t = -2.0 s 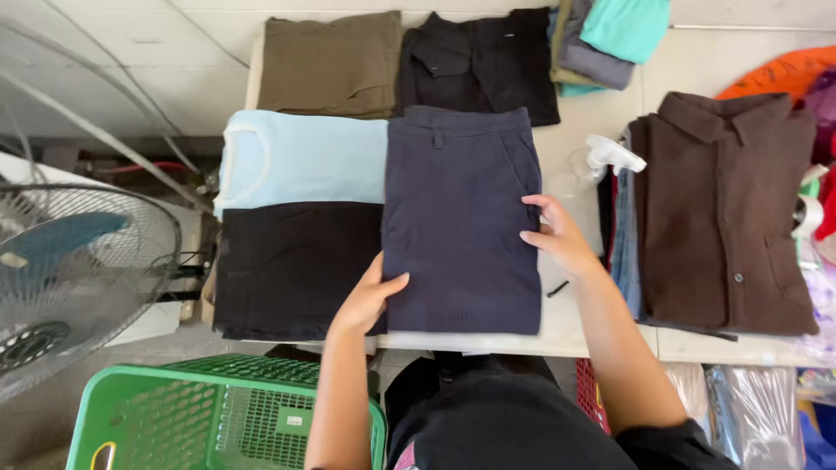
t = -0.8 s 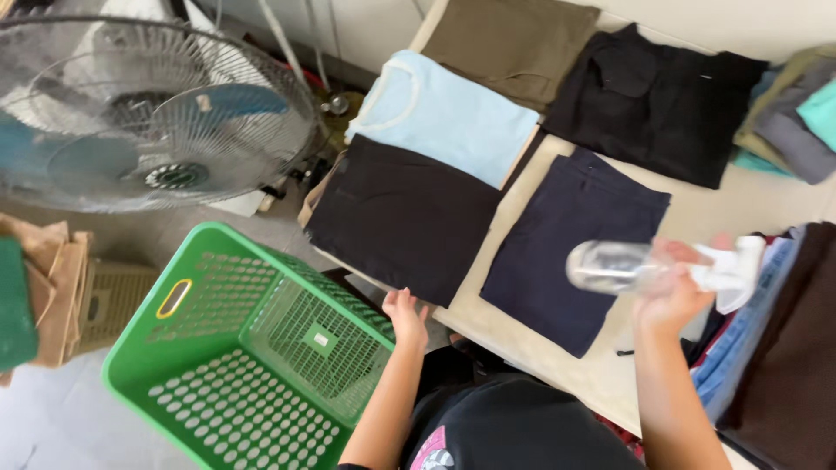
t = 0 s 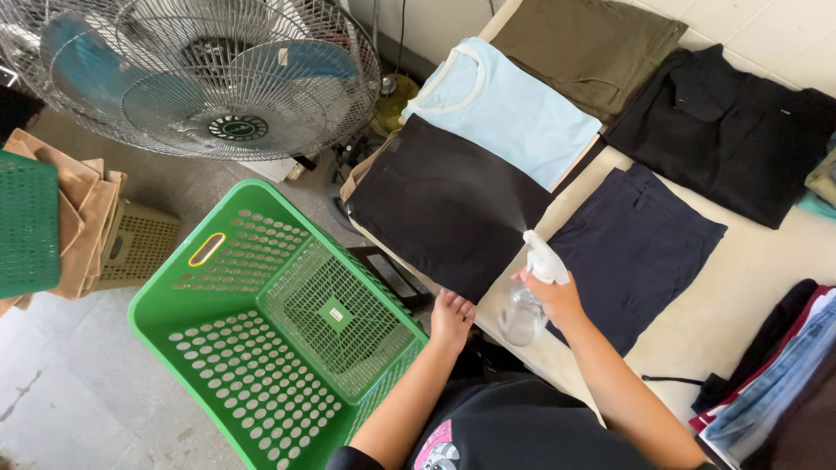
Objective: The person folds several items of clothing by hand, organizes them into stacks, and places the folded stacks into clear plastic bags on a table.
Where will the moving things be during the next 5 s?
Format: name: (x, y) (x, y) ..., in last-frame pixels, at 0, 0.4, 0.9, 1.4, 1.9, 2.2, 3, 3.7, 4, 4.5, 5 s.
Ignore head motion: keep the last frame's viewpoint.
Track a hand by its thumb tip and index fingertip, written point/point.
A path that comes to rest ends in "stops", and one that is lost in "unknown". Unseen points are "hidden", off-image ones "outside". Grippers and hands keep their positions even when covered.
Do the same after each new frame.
clear spray bottle with white trigger: (532, 294) (583, 350) (764, 313) (799, 312) (799, 312) (799, 312) (777, 307) (559, 335) (513, 306) (555, 368) (548, 362)
folded plain black shorts: (448, 209) (448, 209) (448, 210) (487, 253) (661, 258) (629, 265) (634, 269) stops
tan Vans T-shirt: (359, 176) (359, 176) (359, 176) (359, 176) (359, 176) (359, 176) (359, 176) (359, 176) (359, 176) (359, 176) (432, 218)
left hand: (445, 297)/(457, 299) (428, 277)/(448, 278) (448, 269)/(428, 266) (468, 267)/(439, 218) (588, 258)/(590, 200) (559, 275)/(543, 255) (507, 271)/(505, 255) (434, 293)/(418, 296) (441, 298)/(437, 296) (432, 292)/(436, 296) (445, 284)/(443, 288)
right hand: (516, 280)/(521, 280) (560, 349)/(567, 342) (790, 298)/(831, 328) (621, 299)/(588, 300) (703, 330)/(740, 287) (640, 336)/(672, 321) (765, 291)/outside (534, 333)/(542, 314) (492, 303)/(499, 297) (534, 370)/(540, 354) (532, 360)/(538, 356)

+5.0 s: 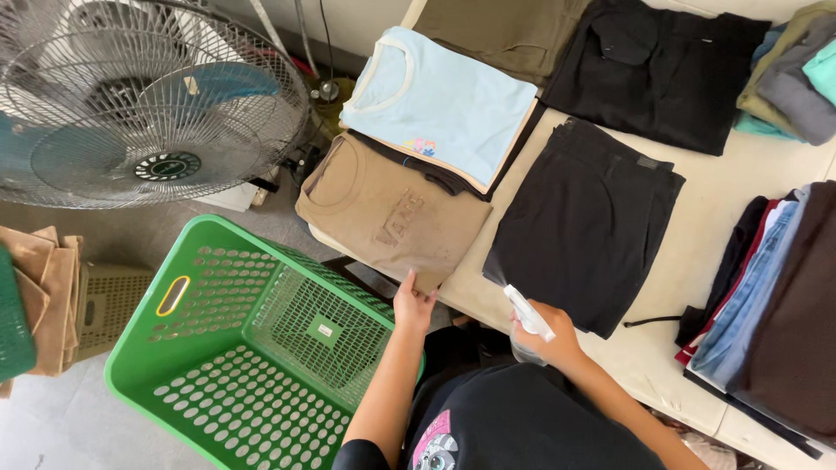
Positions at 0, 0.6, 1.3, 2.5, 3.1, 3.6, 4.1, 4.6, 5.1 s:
clear spray bottle with white trigger: (528, 329) (511, 328) (555, 325) (736, 240) stops
tan Vans T-shirt: (392, 213) (367, 184) (388, 205) (378, 224) (495, 259) (719, 195) (633, 214) (743, 130) (743, 130)
dark plain T-shirt: hidden (430, 203) (430, 203) (430, 203) (430, 203) (430, 203) (430, 203) (430, 203) (393, 209)
left hand: (415, 276)/(416, 280) (381, 209)/(382, 199) (401, 268)/(399, 256) (378, 306)/(370, 282) (378, 305)/(385, 263) (535, 262)/(545, 225) (503, 277)/(489, 270) (425, 267)/(391, 277) (423, 267)/(398, 275)
right hand: (513, 331)/(518, 325) (495, 327)/(506, 307) (537, 331)/(553, 306) (488, 221)/(455, 233) (553, 252)/(537, 232) (673, 295)/(687, 272) (612, 300)/(644, 281) (528, 262)/(525, 248) (479, 272)/(483, 266)

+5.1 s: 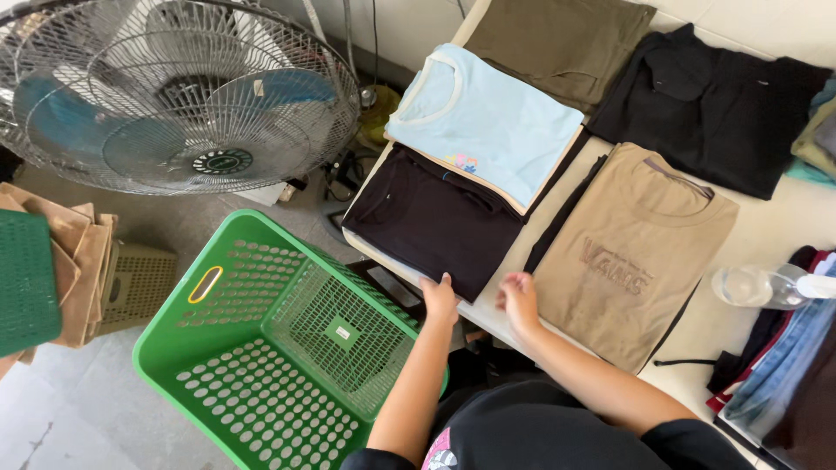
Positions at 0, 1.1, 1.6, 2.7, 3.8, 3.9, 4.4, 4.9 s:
dark plain T-shirt: (434, 222) (746, 256) (658, 260) (644, 265) (624, 261) stops
light blue T-shirt: (485, 125) (485, 125) (485, 125) (485, 125) (461, 173) (460, 172) (463, 164) (532, 180)
beige Levi's T-shirt: (560, 171) (560, 171) (560, 171) (560, 171) (488, 255) (488, 255) (442, 171) (442, 171)
black Adidas shorts with blue stripe: (472, 185) (472, 185) (472, 185) (472, 185) (416, 225) (417, 226) (408, 225) (408, 225)
left hand: (448, 280)/(421, 285) (566, 264)/(579, 225) (557, 292)/(541, 264) (601, 202)/(613, 197) (445, 236)/(414, 234) (441, 250)/(411, 236) (459, 244)/(451, 253) (468, 184)/(470, 176)
right hand: (503, 290)/(508, 285) (732, 316)/(751, 260) (641, 335)/(673, 309) (688, 257)/(695, 239) (528, 189)/(538, 178) (523, 201)/(538, 185) (520, 189)/(521, 166) (603, 158)/(592, 125)

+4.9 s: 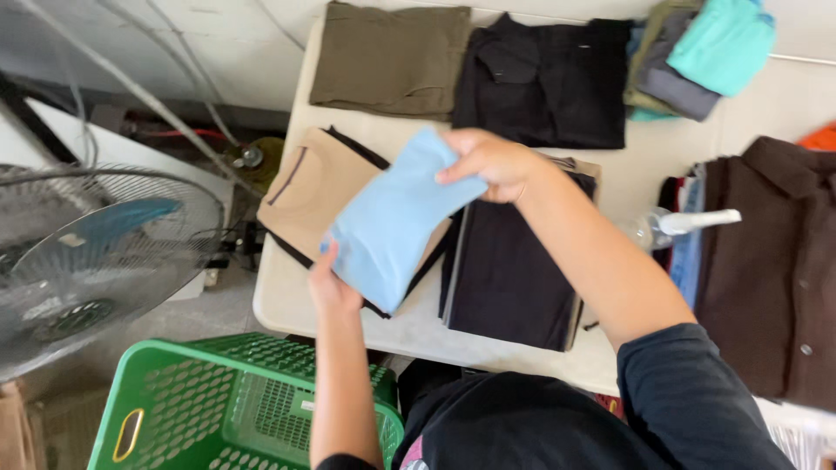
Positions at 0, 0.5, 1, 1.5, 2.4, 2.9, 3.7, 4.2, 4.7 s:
clear spray bottle with white trigger: (656, 228) (656, 228) (656, 228) (656, 228) (644, 281) (599, 400) (641, 285) (634, 248) (634, 248)
light blue T-shirt: (398, 219) (554, 192) (520, 244) (525, 248) (523, 255) stops
beige Levi's T-shirt: (320, 196) (320, 196) (320, 196) (320, 196) (320, 196) (320, 196) (320, 196) (350, 217) (348, 223)
left hand: (338, 247)/(342, 235) (471, 246)/(472, 213) (474, 260)/(458, 247) (464, 292)/(443, 280) (437, 333)/(431, 324) (441, 331)/(436, 321) (374, 308)/(355, 305) (372, 306)/(359, 306) (365, 314)/(347, 306)
right hand: (441, 190)/(423, 159) (618, 294)/(616, 239) (566, 268)/(575, 264) (569, 305)/(584, 291) (641, 291)/(672, 258) (591, 415)/(586, 392) (631, 277)/(660, 272) (597, 284)/(645, 281) (419, 262)/(425, 254)

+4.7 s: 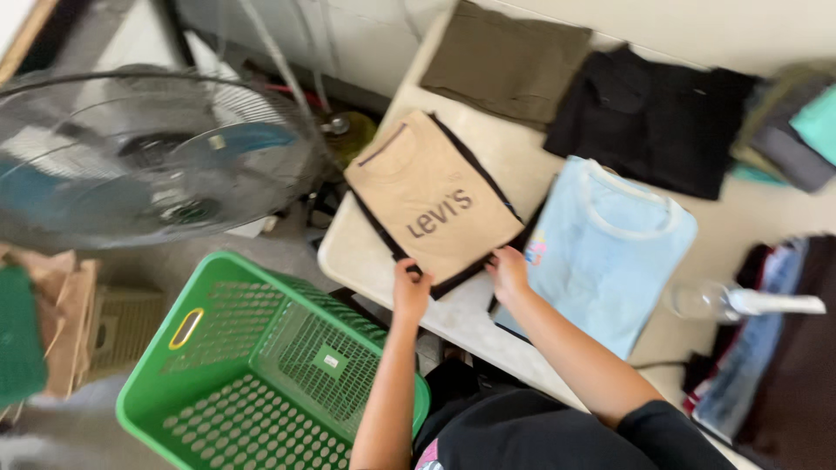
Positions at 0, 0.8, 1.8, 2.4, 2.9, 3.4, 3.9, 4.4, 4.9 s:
beige Levi's T-shirt: (434, 198) (436, 203) (676, 186) (599, 270) (609, 165) stops
black Adidas shorts with blue stripe: (451, 283) (451, 283) (451, 283) (451, 283) (451, 283) (437, 210) (468, 208) (618, 261) (611, 269)
left hand: (431, 282)/(415, 270) (418, 280)/(419, 289) (590, 162)/(595, 121) (530, 313)/(520, 293) (506, 323)/(497, 302) (422, 264)/(391, 264) (431, 245)/(421, 238) (550, 269)/(540, 246) (542, 277)/(520, 263)
right hand: (492, 253)/(499, 248) (527, 182)/(503, 207) outside (613, 344)/(624, 348) (618, 347)/(652, 322) (487, 228)/(508, 204) (494, 213)/(501, 189) (659, 334)/(676, 317) (674, 353)/(730, 358)

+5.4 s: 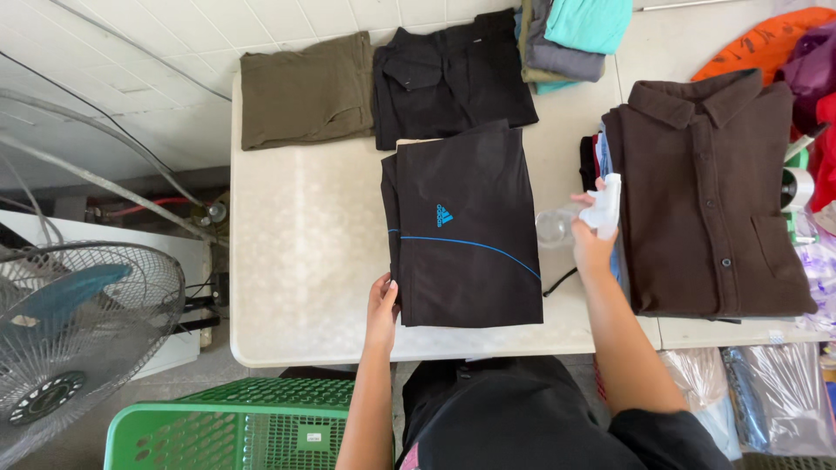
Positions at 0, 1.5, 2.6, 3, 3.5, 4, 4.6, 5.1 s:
clear spray bottle with white trigger: (577, 222) (588, 312) (570, 211) (570, 177) stops
black cargo shorts with flap pocket: (452, 78) (452, 78) (452, 78) (452, 78) (444, 83) (436, 47) (463, 226) (470, 233)
left hand: (395, 288)/(393, 282) (375, 289)/(395, 284) (372, 277)/(387, 274) (352, 225)/(355, 222) (398, 139)/(380, 151) (341, 67)/(348, 72) (404, 153)/(399, 150) (399, 156)/(385, 133)
right hand: (574, 226)/(600, 189) (575, 317)/(579, 302) (567, 205)/(599, 192) (544, 214)/(578, 202) (503, 103)/(543, 103) (490, 31)/(498, 23) (482, 326)/(497, 335) (501, 314)/(510, 319)

